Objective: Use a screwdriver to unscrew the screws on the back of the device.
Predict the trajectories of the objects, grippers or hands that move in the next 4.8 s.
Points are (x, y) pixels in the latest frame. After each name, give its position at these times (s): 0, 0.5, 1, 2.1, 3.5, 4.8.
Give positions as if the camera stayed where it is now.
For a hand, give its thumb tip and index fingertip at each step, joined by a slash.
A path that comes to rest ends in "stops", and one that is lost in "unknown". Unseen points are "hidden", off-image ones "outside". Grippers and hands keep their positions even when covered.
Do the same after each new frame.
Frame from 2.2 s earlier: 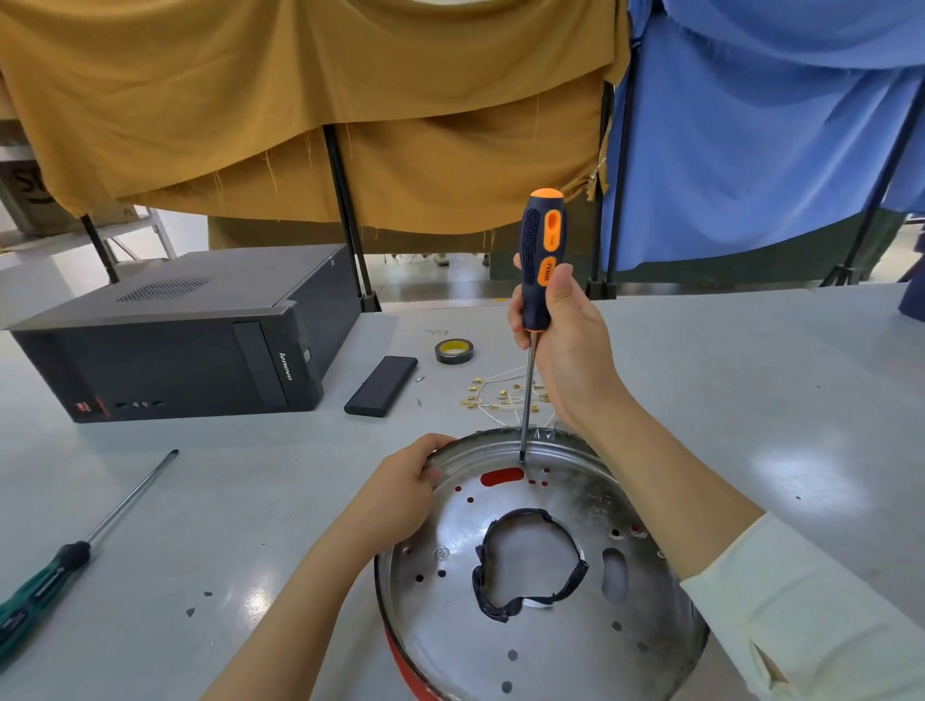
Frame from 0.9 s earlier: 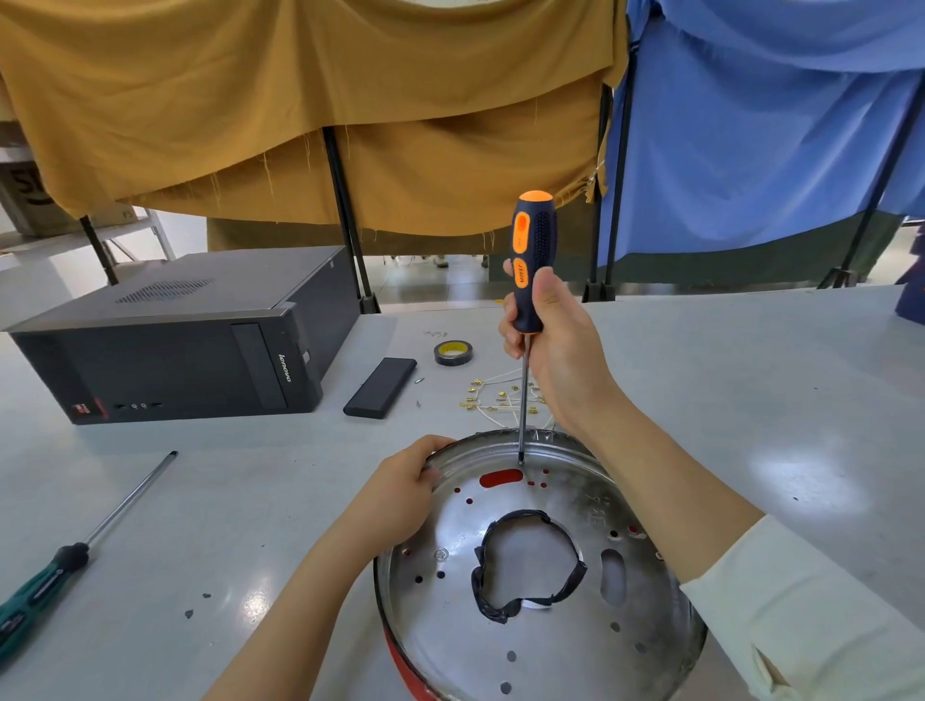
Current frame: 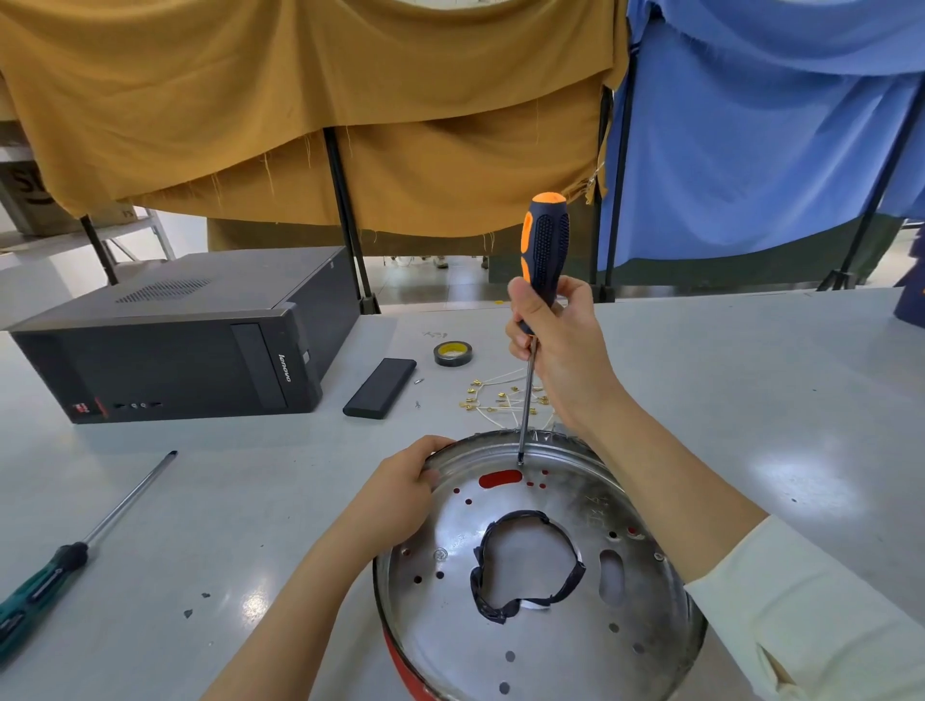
blue and orange screwdriver: (539, 304) (533, 302) (533, 301) (565, 258) (533, 429) (629, 316)
round metal and red appliance base: (539, 578) (539, 578) (539, 578) (539, 578) (539, 578) (512, 570)
small metal screw: (520, 463) (523, 463) (523, 462) (496, 454) hidden (434, 406)
left hand: (429, 463)/(458, 440) (431, 463)/(461, 441) (433, 461)/(462, 440) (493, 460)/(483, 406) (423, 403)/(433, 402) (403, 483)/(412, 447)
right hand: (517, 276)/(525, 279) (515, 288)/(519, 280) (524, 282)/(513, 275) (581, 229)/(533, 226) (515, 440)/(499, 414) (578, 307)/(621, 353)

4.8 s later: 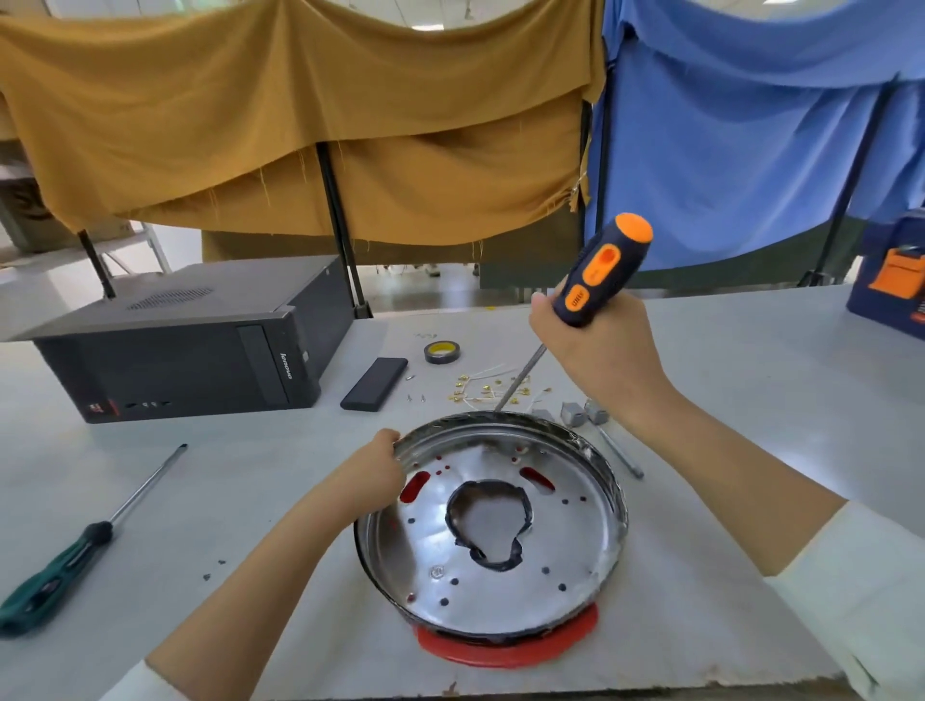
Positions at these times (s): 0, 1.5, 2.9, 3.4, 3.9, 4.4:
blue and orange screwdriver: (577, 304) (560, 322) (526, 294) (522, 297) (526, 293) (518, 295)
round metal and red appliance base: (491, 529) (513, 521) (516, 523) stops
left hand: (396, 460)/(403, 431) (428, 443)/(445, 414) stops
right hand: (536, 298)/(571, 334) (536, 327)/(557, 349) (512, 305)/(526, 309) (473, 297)/(496, 293) (488, 289)/(507, 289) (480, 281)/(515, 294)

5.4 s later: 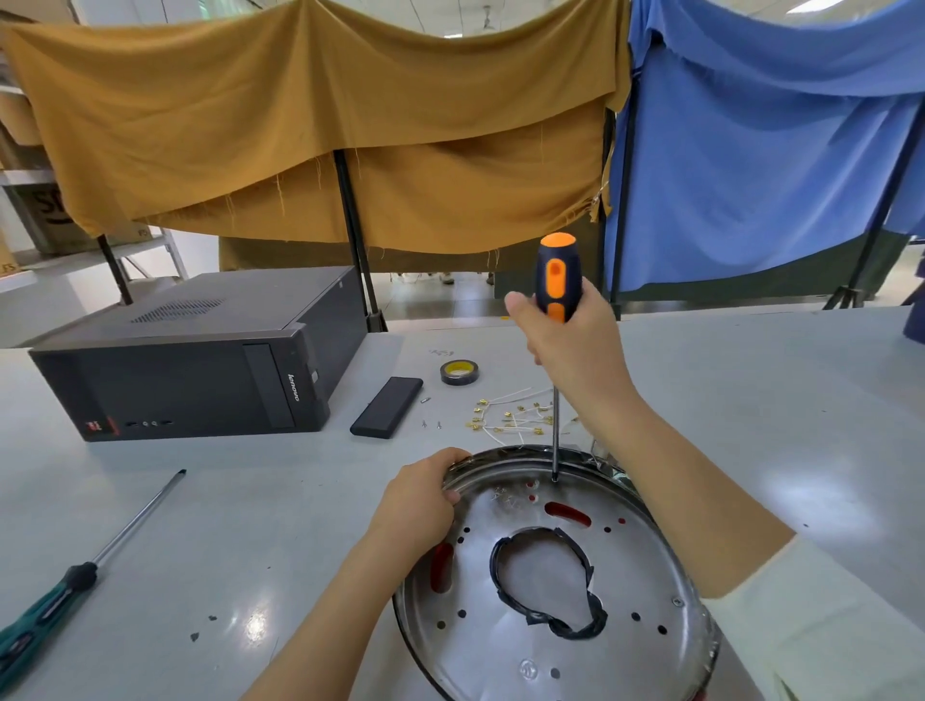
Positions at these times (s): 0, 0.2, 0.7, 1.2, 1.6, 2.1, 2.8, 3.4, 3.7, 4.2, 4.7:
blue and orange screwdriver: (556, 321) (549, 325) (569, 324) (562, 327) (566, 322) (568, 324) (560, 334) (541, 333) (560, 325) (577, 326) (566, 323)
right hand: (514, 299)/(534, 304) (500, 304)/(523, 306) (515, 305)/(548, 301) (510, 302)/(538, 304) (526, 288)/(546, 298) (525, 286)/(549, 296) (512, 311)/(536, 308) (493, 301)/(514, 296) (530, 285)/(565, 283) (550, 284)/(579, 281) (535, 278)/(560, 277)

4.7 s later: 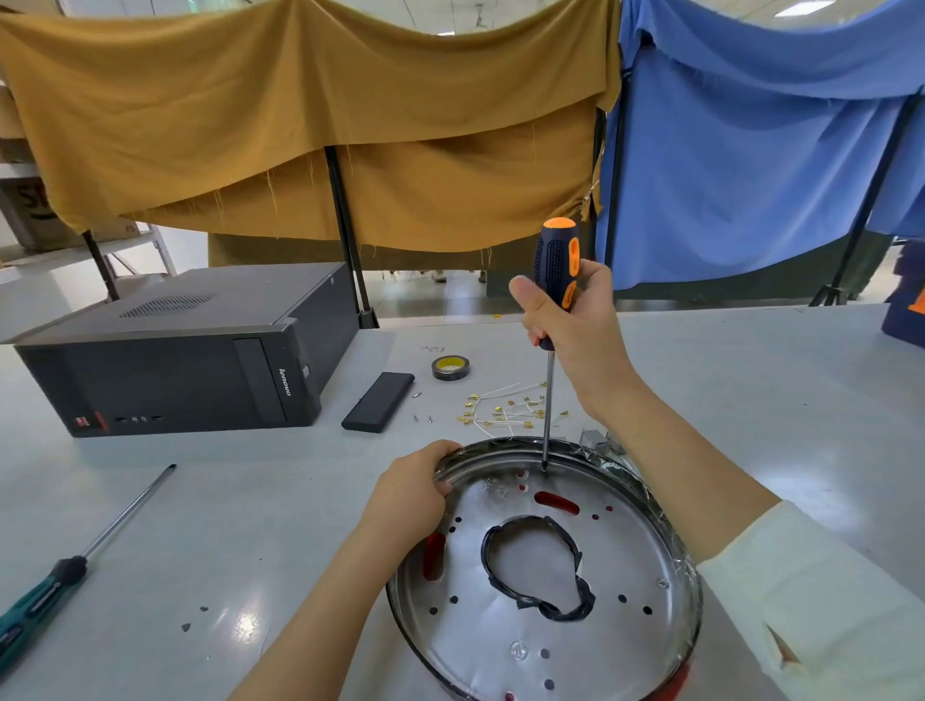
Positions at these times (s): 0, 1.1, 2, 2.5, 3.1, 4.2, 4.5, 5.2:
blue and orange screwdriver: (554, 315) (565, 313) (559, 312) (556, 313) (557, 312) (553, 309) (554, 309) (569, 269)
small metal screw: (543, 467) (545, 466) (544, 466) (544, 466) (545, 467) (546, 466) (546, 466) (499, 456)
left hand: (440, 475)/(462, 440) (440, 474)/(460, 438) (440, 476)/(461, 442) (440, 475)/(461, 441) (441, 475)/(460, 441) (441, 475)/(460, 439) (441, 476)/(461, 442) (507, 460)/(505, 435)
right hand: (523, 270)/(548, 270) (543, 267)/(557, 275) (541, 267)/(552, 268) (541, 270)/(551, 270) (531, 278)/(555, 275) (538, 277)/(538, 271) (548, 280)/(534, 274) (583, 219)/(555, 213)

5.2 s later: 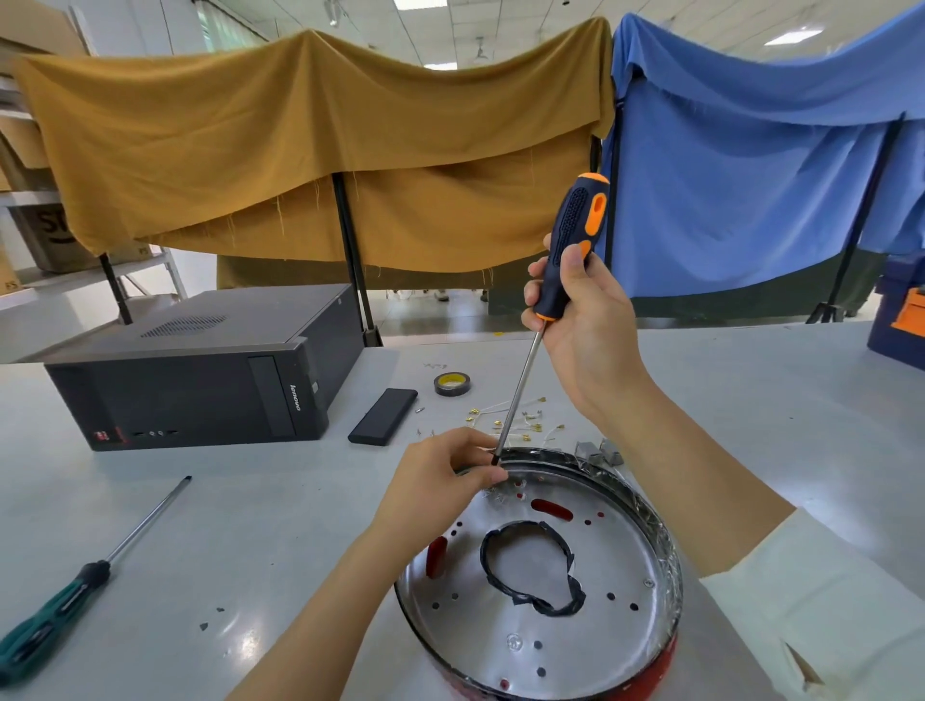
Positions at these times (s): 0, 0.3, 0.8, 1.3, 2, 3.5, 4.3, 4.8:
blue and orange screwdriver: (555, 293) (560, 301) (533, 375) (513, 451) (520, 409) (549, 405) (540, 355) (541, 367)
round metal and red appliance base: (538, 575) (538, 575) (538, 575) (538, 575) (538, 575) (516, 598) (533, 580) (535, 580)
small metal screw: (494, 463) (453, 444) hidden hidden hidden hidden hidden hidden
left hand: (503, 468)/(501, 444) (460, 456)/(456, 443) (388, 435)/(388, 440) (424, 433)/(428, 434) (461, 417)/(473, 416) (475, 476)/(461, 466) (502, 510)/(465, 474) (500, 506)/(461, 467)
right hand: (566, 249)/(541, 245) (530, 271)/(532, 280) (506, 390)/(509, 377) (511, 478)/(491, 448) (506, 434)/(498, 407) (523, 425)/(525, 403) (507, 356)/(539, 378) (509, 366)/(538, 389)

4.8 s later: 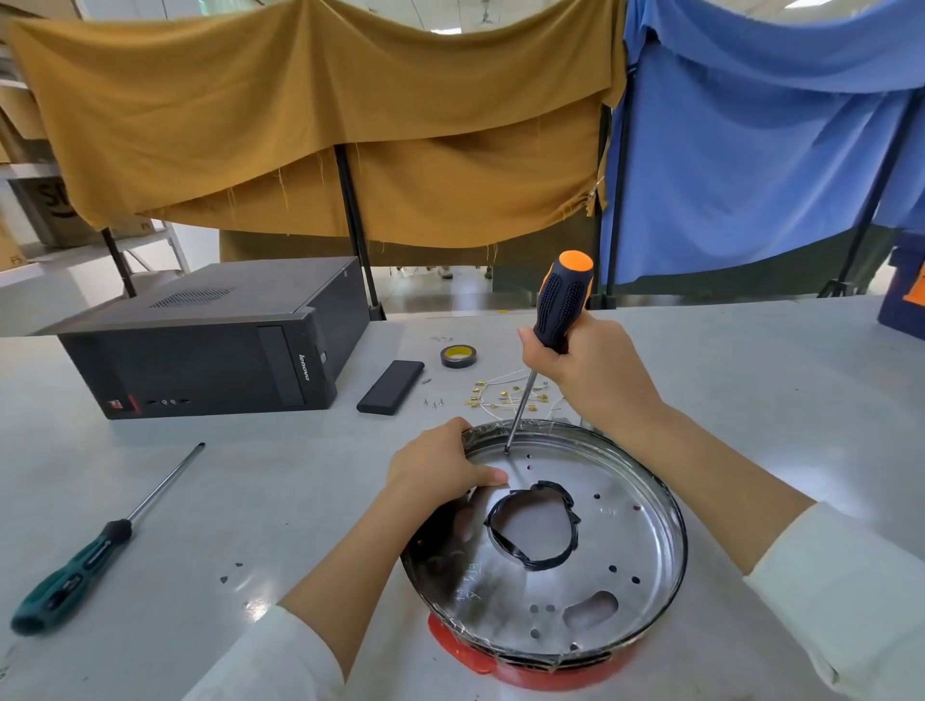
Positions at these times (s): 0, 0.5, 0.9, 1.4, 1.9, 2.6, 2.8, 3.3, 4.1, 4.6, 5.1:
blue and orange screwdriver: (551, 331) (520, 310) (509, 300) (518, 301) (525, 296) (522, 304) (521, 296) (512, 309) (521, 299) (533, 298) (532, 299)
right hand: (519, 331)/(547, 354) (497, 313)/(522, 323) (487, 310)/(513, 315) (478, 298)/(506, 294) (486, 266)/(511, 278) (477, 289)/(511, 286) (482, 272)/(507, 273) (466, 274)/(487, 283) (481, 275)/(504, 288) (499, 266)/(517, 277) (500, 270)/(520, 270)

